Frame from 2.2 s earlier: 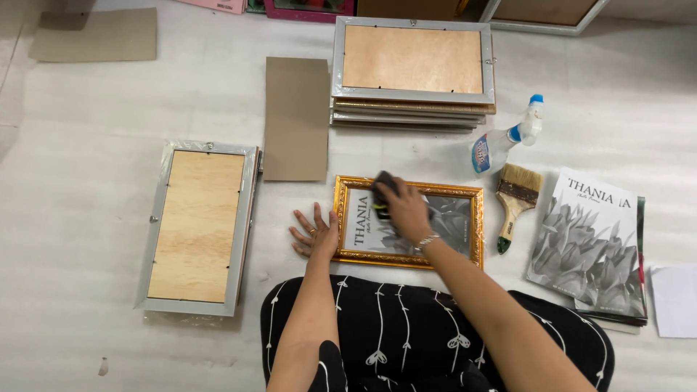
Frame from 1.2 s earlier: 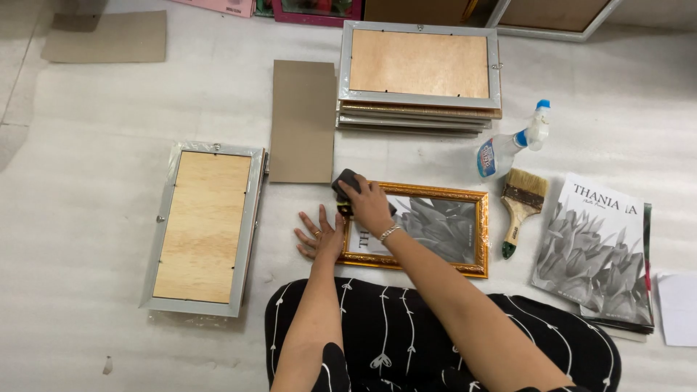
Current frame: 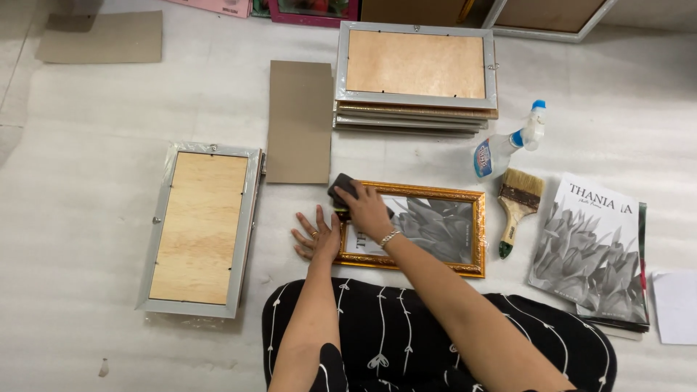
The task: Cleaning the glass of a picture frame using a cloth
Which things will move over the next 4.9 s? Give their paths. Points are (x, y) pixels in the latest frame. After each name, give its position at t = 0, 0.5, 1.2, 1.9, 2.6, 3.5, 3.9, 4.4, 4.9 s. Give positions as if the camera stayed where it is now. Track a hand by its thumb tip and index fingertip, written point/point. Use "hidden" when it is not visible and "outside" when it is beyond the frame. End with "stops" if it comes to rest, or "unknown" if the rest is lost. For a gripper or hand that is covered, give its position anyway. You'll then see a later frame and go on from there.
dark cleaning cloth: (344, 193) (473, 214) (380, 228) (412, 223) (452, 242) (396, 249) (455, 262) (356, 257) (460, 263)
right hand: (353, 206)/(336, 188) (473, 227)/(474, 201) (387, 234)/(373, 224) (416, 232)/(408, 217) (464, 248)/(451, 234) (411, 252)/(396, 241) (463, 260)/(445, 249) (372, 260)/(356, 251) (468, 261)/(451, 256)

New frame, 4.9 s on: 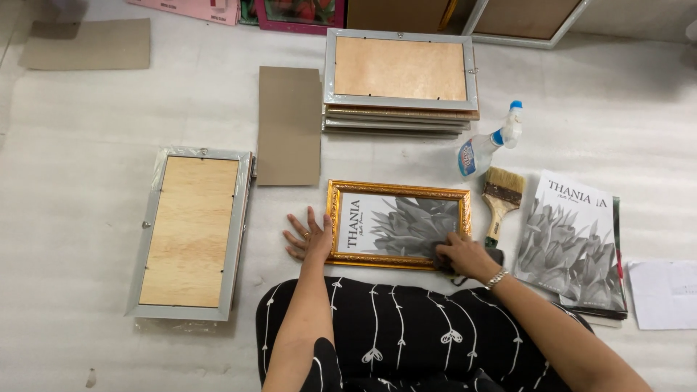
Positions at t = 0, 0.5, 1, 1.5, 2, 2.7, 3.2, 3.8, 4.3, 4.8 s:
dark cleaning cloth: (449, 258) (342, 242) (433, 228) (354, 216) (428, 210) (387, 201) (447, 232) (446, 206) (420, 261) (397, 225)
left hand: (325, 213)/(307, 209) (323, 215)/(306, 211) (322, 213)/(306, 209) (322, 214)/(305, 211) (322, 215)/(305, 211) (322, 220)/(304, 214) (331, 233)/(312, 226) (299, 224)/(304, 226) (302, 227)/(308, 229) (305, 226)/(308, 228)
right hand: (457, 256)/(441, 252) (356, 245)/(343, 237) (438, 236)/(436, 223) (362, 225)/(352, 208) (425, 224)/(433, 205) (392, 212)/(383, 189) (455, 239)/(451, 223) (453, 213)/(452, 196) (429, 260)/(415, 250) (408, 232)/(395, 222)

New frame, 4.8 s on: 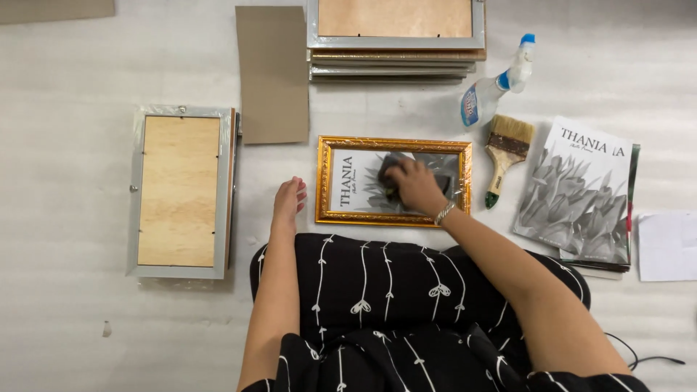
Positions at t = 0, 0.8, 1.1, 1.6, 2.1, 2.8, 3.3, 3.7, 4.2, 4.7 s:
dark cleaning cloth: (392, 174) (355, 208) (352, 168) (334, 213) (328, 148) (371, 154) (407, 155) (424, 204) (436, 160) (453, 151)
right hand: (403, 182)/(390, 172) (371, 211)/(353, 202) (359, 173)/(344, 164) (346, 216)/(326, 216) (335, 162)/(319, 142) (379, 165)/(363, 150) (417, 161)/(398, 152) (436, 211)/(414, 201) (443, 174)/(430, 149) (461, 160)/(455, 134)

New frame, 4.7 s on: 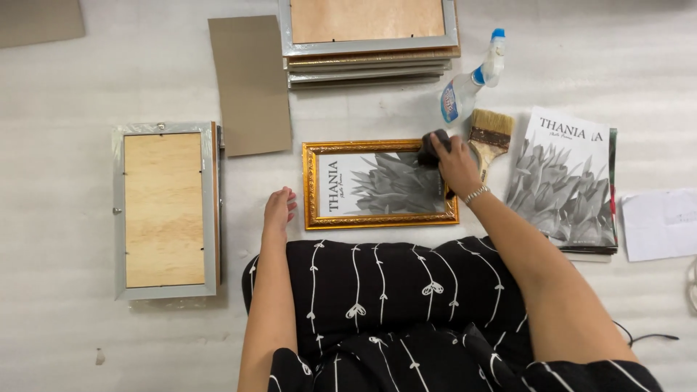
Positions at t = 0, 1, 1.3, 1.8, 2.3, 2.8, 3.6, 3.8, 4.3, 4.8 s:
dark cleaning cloth: (433, 149) (354, 198) (350, 172) (316, 216) (307, 193) (320, 206) (404, 158) (436, 164) (313, 167) (435, 179)
left hand: (286, 188)/(289, 191) (287, 188)/(290, 191) (289, 187)/(291, 190) (287, 188)/(291, 191) (292, 187)/(292, 190) (352, 216)/(324, 192) (417, 169)/(415, 141) (438, 187)/(447, 174) (319, 187)/(318, 166) (436, 196)/(444, 186)
right hand: (443, 158)/(434, 133) (370, 201)/(342, 192) (357, 179)/(337, 169) (329, 218)/(305, 215) (317, 208)/(298, 183) (400, 221)/(399, 200) (457, 156)/(457, 145) (462, 156)/(462, 146) (457, 154)/(453, 146) (460, 156)/(456, 148)

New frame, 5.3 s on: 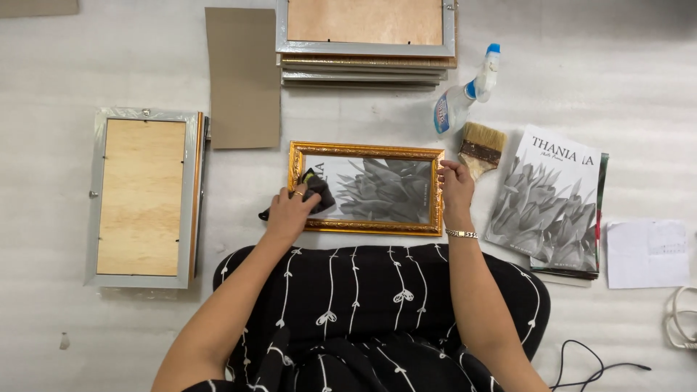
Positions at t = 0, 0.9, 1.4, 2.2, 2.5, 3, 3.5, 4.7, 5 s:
dark cleaning cloth: (313, 194) (333, 209) (385, 216) (305, 183) (363, 182) (378, 173) (318, 153) (322, 167) (419, 182)
left hand: (302, 206)/(315, 200) (323, 213)/(340, 214) (381, 225)/(395, 224) (294, 203)/(310, 182) (355, 199)/(375, 183) (370, 185)/(392, 171) (323, 167)/(326, 142) (335, 184)/(328, 161) (421, 203)/(434, 183)

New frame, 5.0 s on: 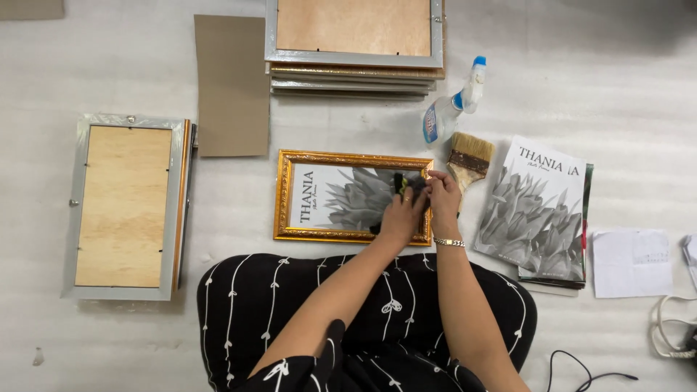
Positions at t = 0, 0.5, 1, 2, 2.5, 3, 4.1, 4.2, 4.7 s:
dark cleaning cloth: (409, 191) (299, 186) (394, 202) (348, 217) (410, 224) (297, 197) (329, 157) (336, 156) (369, 180)
left hand: (412, 211)/(424, 191) (291, 203)/(305, 181) (390, 215)/(404, 205) (345, 228)/(362, 220) (404, 234)/(423, 233) (292, 217)/(305, 192) (330, 171)/(337, 144) (340, 172)/(344, 144) (365, 189)/(382, 179)
right hand: (433, 181)/(429, 173) (430, 180)/(425, 172) (431, 179)/(425, 173) (428, 178)/(422, 172) (430, 179)/(423, 173) (427, 177)/(420, 173) (422, 180)/(414, 174) (422, 180)/(415, 174) (426, 177)/(421, 171)

